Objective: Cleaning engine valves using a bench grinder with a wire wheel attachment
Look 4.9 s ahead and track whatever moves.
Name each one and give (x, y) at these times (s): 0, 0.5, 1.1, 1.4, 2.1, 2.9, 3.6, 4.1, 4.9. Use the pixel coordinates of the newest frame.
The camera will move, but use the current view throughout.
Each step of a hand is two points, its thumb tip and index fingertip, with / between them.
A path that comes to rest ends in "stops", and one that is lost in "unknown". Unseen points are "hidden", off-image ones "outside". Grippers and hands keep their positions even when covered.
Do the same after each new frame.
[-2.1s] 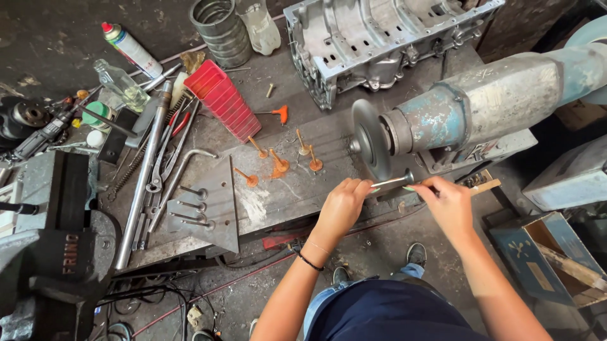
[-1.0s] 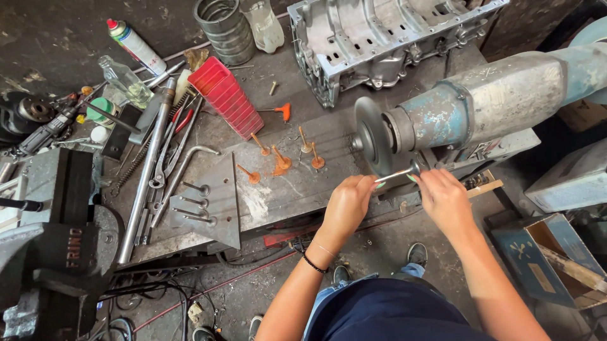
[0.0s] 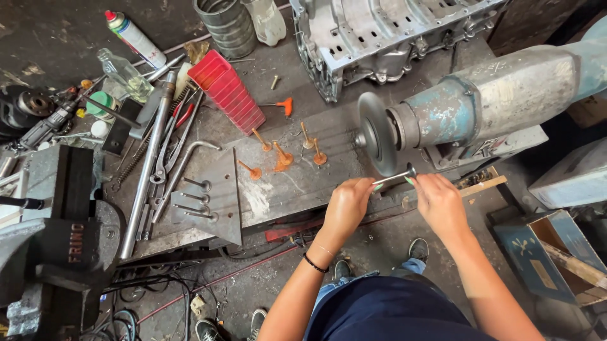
shiny steel engine valve: (394, 177) (386, 188) (401, 184) (396, 177) (387, 181) (413, 191) (396, 177) (384, 180) (397, 175)
left hand: (375, 188)/(375, 183) (365, 200)/(365, 195) (377, 193)/(377, 188) (374, 187)/(374, 182) (368, 191)/(367, 184) (388, 201)/(393, 198) (369, 186)/(369, 195) (358, 189)/(360, 196) (372, 190)/(373, 183)
right hand: (411, 181)/(416, 186) (403, 192)/(405, 196) (413, 188)/(422, 194) (418, 185)/(422, 193) (409, 187)/(412, 196) (433, 189)/(431, 176) (419, 171)/(421, 177) (406, 177)/(408, 179) (423, 171)/(423, 167)

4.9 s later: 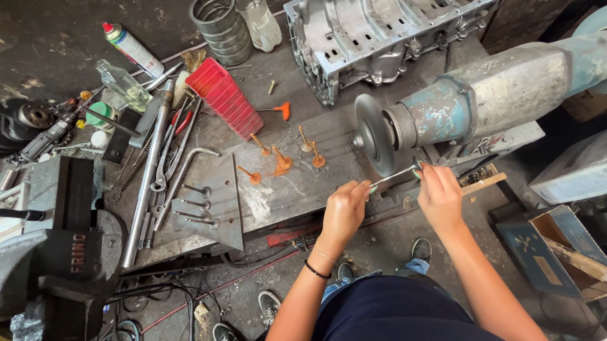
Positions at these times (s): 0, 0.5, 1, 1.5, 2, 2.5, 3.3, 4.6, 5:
shiny steel engine valve: (395, 175) (385, 180) (398, 186) (391, 179) (394, 194) (415, 205) (388, 177) (434, 185) (414, 196)
left hand: (370, 191)/(371, 184) (359, 196)/(360, 189) (366, 198)/(369, 190) (365, 190)/(363, 184) (366, 201)/(367, 196) (398, 227)/(386, 205) (403, 174)/(403, 166) (459, 204)/(463, 207) (421, 213)/(415, 210)
right hand: (420, 170)/(420, 166) (408, 176)/(408, 173) (420, 186)/(422, 182) (414, 178)/(417, 179) (414, 200)/(417, 174) (437, 215)/(430, 196) (421, 179)/(413, 167) (465, 189)/(447, 188) (407, 210)/(399, 204)

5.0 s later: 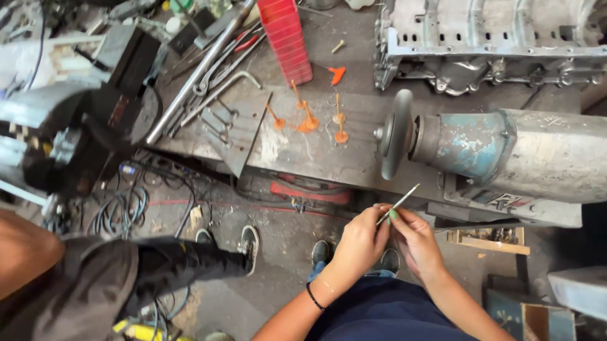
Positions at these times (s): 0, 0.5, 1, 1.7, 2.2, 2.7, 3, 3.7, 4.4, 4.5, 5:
shiny steel engine valve: (398, 204) (373, 189) (373, 185) (368, 182) (377, 183) (369, 185) stops
left hand: (392, 220)/(389, 214) (357, 192)/(348, 190) (355, 179)/(350, 184) (349, 170)/(349, 182) (357, 170)/(362, 185) (345, 175)/(346, 184) (344, 174)/(347, 187) (345, 185)/(345, 184) (339, 179)/(340, 185) (339, 181)/(342, 188) (347, 188)/(353, 194)
right hand: (388, 214)/(384, 205) (366, 197)/(364, 187) (368, 190)/(365, 185) (362, 184)/(359, 180) (363, 180)/(361, 176) (361, 184)/(360, 181) (359, 182)/(358, 180) (359, 183)/(358, 184) (355, 180)/(352, 186) (352, 180)/(351, 186) (357, 181)/(356, 187)

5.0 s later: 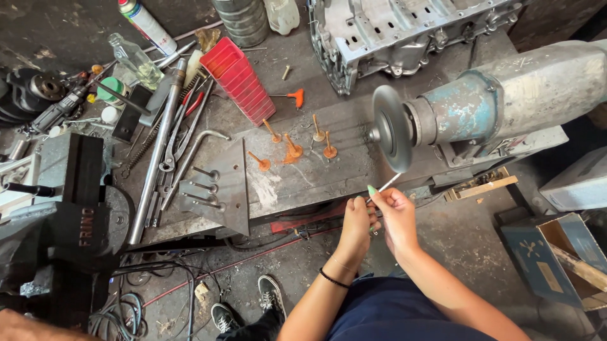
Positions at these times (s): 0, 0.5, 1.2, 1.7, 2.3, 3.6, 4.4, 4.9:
shiny steel engine valve: (383, 188) (386, 195) (419, 217) (413, 196) (423, 193) (392, 175) (404, 184) (391, 173)
left hand: (361, 198)/(368, 201) (367, 206)/(373, 212) (406, 220)/(420, 221) (436, 221)/(426, 203) (446, 221)/(439, 205) (356, 178)/(362, 183) (367, 181)/(377, 194) (351, 170)/(360, 184)
right hand: (372, 188)/(373, 193) (381, 203)/(382, 205) (417, 219)/(408, 215) (414, 198)/(415, 213) (425, 197)/(424, 212) (418, 159)/(426, 177) (430, 172)/(424, 172) (417, 160)/(414, 163)

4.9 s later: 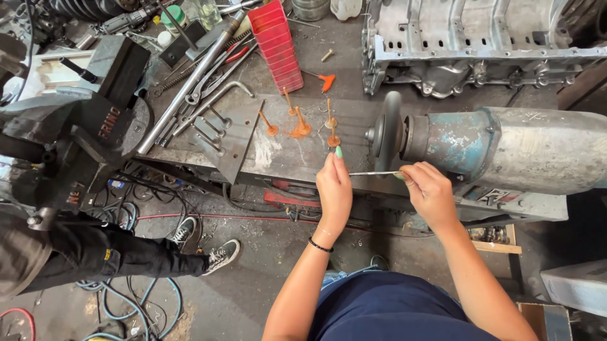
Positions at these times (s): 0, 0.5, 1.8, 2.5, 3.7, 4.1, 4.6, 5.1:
shiny steel engine valve: (373, 173) (370, 213) (383, 204) (380, 206) (214, 130) (218, 136) stops
rusty orange engine valve: (268, 125) (268, 125) (268, 125) (268, 125) (268, 125) (268, 125) (256, 130) (322, 200)
left hand: (338, 156)/(342, 173) (353, 216)/(348, 202) (381, 197)/(387, 208) (378, 207)/(380, 199) (240, 224)/(248, 219) (234, 221)/(245, 217) (236, 205)/(248, 196) (332, 211)/(338, 210)
right hand: (401, 171)/(398, 174) (405, 216)/(400, 213) (382, 224)/(382, 225) (376, 222)/(372, 220) (209, 123)/(213, 124) (258, 115)/(263, 99) (274, 135)/(279, 135) (350, 210)/(344, 227)

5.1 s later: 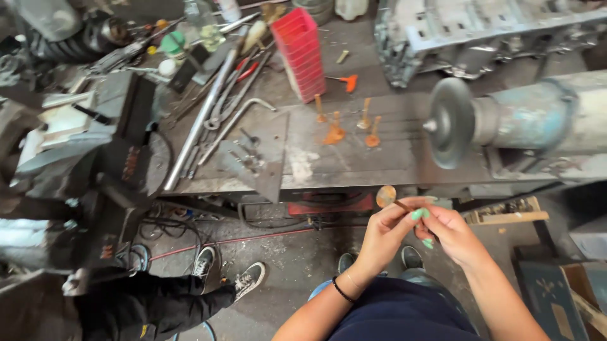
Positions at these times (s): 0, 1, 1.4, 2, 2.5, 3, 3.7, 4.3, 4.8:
rusty orange engine valve: (396, 203) (449, 190) (454, 187) (454, 186) (453, 187) (447, 188) (472, 207) (450, 196) (446, 190)
left hand: (424, 214)/(428, 212) (458, 197)/(473, 205) (460, 192)/(472, 203) (461, 190)/(474, 202) (457, 192)/(470, 204) (458, 193)/(464, 208) (479, 212)/(482, 231) (453, 201)/(461, 215) (451, 195)/(456, 210)
right hand: (423, 210)/(418, 229) (455, 223)/(445, 212) (456, 216)/(448, 212) (457, 216)/(449, 214) (453, 218)/(445, 210) (443, 225)/(440, 205) (452, 241)/(446, 242) (439, 223)/(427, 219) (438, 219)/(425, 223)

